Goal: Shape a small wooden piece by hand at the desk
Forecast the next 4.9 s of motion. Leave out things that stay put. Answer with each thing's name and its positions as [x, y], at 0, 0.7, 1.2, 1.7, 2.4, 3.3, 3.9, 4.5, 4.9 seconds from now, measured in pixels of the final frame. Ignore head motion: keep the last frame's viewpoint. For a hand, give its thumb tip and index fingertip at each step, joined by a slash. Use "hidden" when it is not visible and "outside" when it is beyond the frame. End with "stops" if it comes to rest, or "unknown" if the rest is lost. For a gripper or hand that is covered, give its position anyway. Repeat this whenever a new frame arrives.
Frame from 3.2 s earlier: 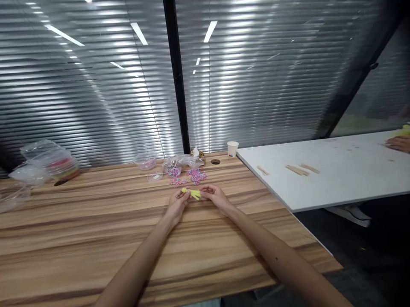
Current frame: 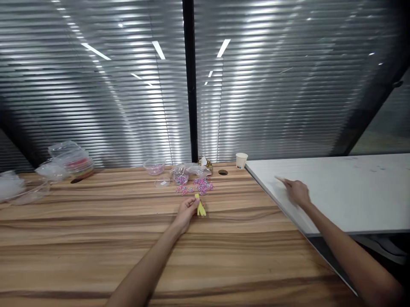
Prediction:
yellow strip bundle: [201, 206] [186, 206] [120, 219] [42, 234] [42, 234] [42, 234] hidden hidden hidden
wooden stick bundle: [282, 180] [200, 207] [202, 206] [203, 205] [208, 209] [200, 207] stops
right hand: [284, 183]/[283, 181] [208, 211]/[204, 202] [209, 211]/[206, 208] [209, 210]/[208, 209] [212, 209]/[211, 210] [207, 208]/[203, 207] stops

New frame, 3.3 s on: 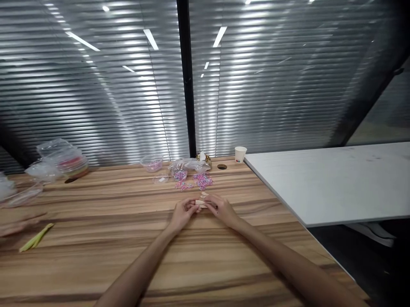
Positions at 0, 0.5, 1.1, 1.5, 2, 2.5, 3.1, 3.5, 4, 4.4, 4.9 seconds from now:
left hand: [200, 206]/[199, 200] [198, 203]/[199, 199] [196, 199]/[196, 198] [188, 197]/[188, 190] [190, 194]/[191, 193] [195, 201]/[191, 198] [196, 201]/[196, 201] [193, 198]/[195, 202] [192, 199]/[192, 192] [195, 201]/[191, 193] [198, 205]/[197, 199]
right hand: [207, 204]/[203, 202] [207, 205]/[202, 205] [206, 207]/[200, 204] [207, 206]/[201, 203] [203, 199]/[198, 200] [198, 199]/[194, 203] [199, 199]/[194, 200] [200, 199]/[194, 201] [203, 198]/[198, 200] [204, 201]/[198, 201] [203, 203]/[195, 203]

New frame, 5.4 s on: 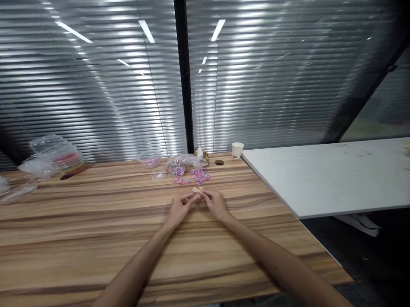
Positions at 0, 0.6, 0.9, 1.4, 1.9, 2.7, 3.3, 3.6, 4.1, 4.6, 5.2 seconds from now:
wooden stick bundle: [197, 192] [199, 190] [198, 190] [192, 201] [193, 200] [192, 200] [193, 197] [175, 192] [72, 217] [88, 217] [91, 214]
wooden stick bundle: [201, 188] [201, 188] [201, 188] [201, 188] [201, 188] [201, 188] [201, 188] [201, 188] [206, 193] [205, 192] [196, 200]
left hand: [197, 198]/[198, 194] [201, 205]/[205, 204] [197, 197]/[197, 201] [192, 201]/[192, 200] [195, 197]/[191, 199] [187, 192]/[189, 192] [192, 196]/[194, 195] [169, 184]/[170, 186] [100, 197]/[96, 200] [115, 191]/[108, 194] [195, 203]/[197, 196]
right hand: [202, 193]/[198, 196] [202, 192]/[199, 196] [202, 191]/[199, 193] [202, 199]/[194, 200] [198, 200]/[195, 199] [199, 202]/[193, 203] [197, 200]/[193, 197] [204, 193]/[201, 189] [213, 188]/[208, 185] [207, 194]/[205, 186] [198, 202]/[195, 200]

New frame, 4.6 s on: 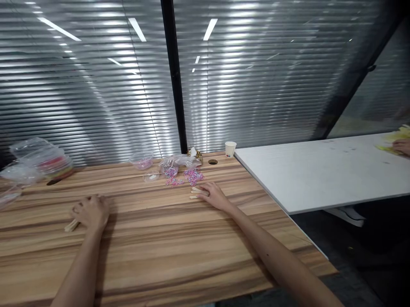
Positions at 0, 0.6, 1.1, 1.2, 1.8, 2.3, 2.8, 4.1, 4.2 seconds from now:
wooden stick bundle: [195, 193] [185, 202] [186, 194] [186, 194] [188, 194] [185, 194] [191, 196] [183, 201] [183, 201]
left hand: [104, 195]/[98, 198] [187, 205]/[189, 197] [182, 199]/[181, 196] [183, 199]/[181, 196] [185, 202]/[187, 196] [182, 199]/[182, 195] [185, 203]/[187, 200] stops
right hand: [199, 194]/[198, 187] [191, 202]/[188, 201] [192, 197]/[194, 190] [191, 198]/[192, 196] [191, 194]/[191, 198] [196, 191]/[196, 192] [197, 189]/[198, 189] [187, 206]/[185, 202] [187, 205]/[185, 202]

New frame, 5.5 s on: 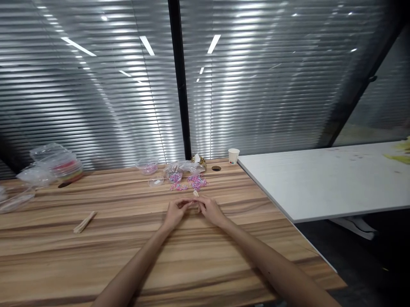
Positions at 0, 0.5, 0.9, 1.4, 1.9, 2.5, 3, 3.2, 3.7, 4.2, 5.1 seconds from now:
wooden stick bundle: [196, 196] [195, 198] [196, 198] [200, 196] [197, 196] [193, 198] [191, 202] stops
left hand: [192, 204]/[194, 202] [192, 205]/[192, 201] [192, 204]/[191, 200] [196, 210]/[200, 213] [193, 206]/[194, 210] [188, 203]/[188, 197] [189, 205]/[192, 201] [189, 204]/[192, 202] [187, 202]/[189, 200] [190, 205]/[190, 196] [193, 208]/[195, 206]
right hand: [199, 202]/[191, 201] [194, 205]/[190, 204] [195, 203]/[194, 206] [199, 199]/[197, 200] [194, 205]/[193, 202] [196, 203]/[192, 189] [194, 203]/[190, 208] [193, 205]/[193, 212] stops

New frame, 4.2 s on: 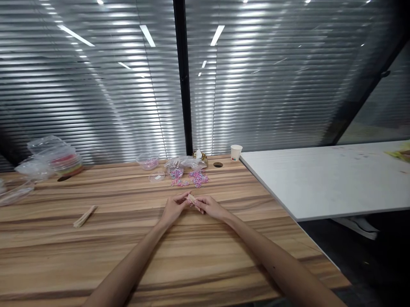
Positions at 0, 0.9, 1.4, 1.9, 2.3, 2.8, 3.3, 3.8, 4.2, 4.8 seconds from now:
wooden stick bundle: [192, 200] [193, 199] [197, 192] [198, 192] [194, 196] [187, 206] [189, 206] [190, 204] [190, 202] [190, 201]
left hand: [191, 201]/[191, 192] [195, 204]/[197, 202] [195, 200]/[197, 205] [194, 201]/[195, 206] [192, 199]/[193, 203] [189, 202]/[188, 206] [190, 200]/[189, 204] [189, 199]/[191, 200] [183, 194]/[186, 194] [190, 203]/[190, 200]
right hand: [194, 202]/[196, 210] [196, 200]/[197, 209] [199, 193]/[200, 201] [199, 192]/[200, 199] [197, 196]/[196, 204] [194, 207]/[190, 209] [196, 206]/[190, 203] [196, 207]/[192, 206] [198, 204]/[193, 204] [194, 204]/[193, 205]

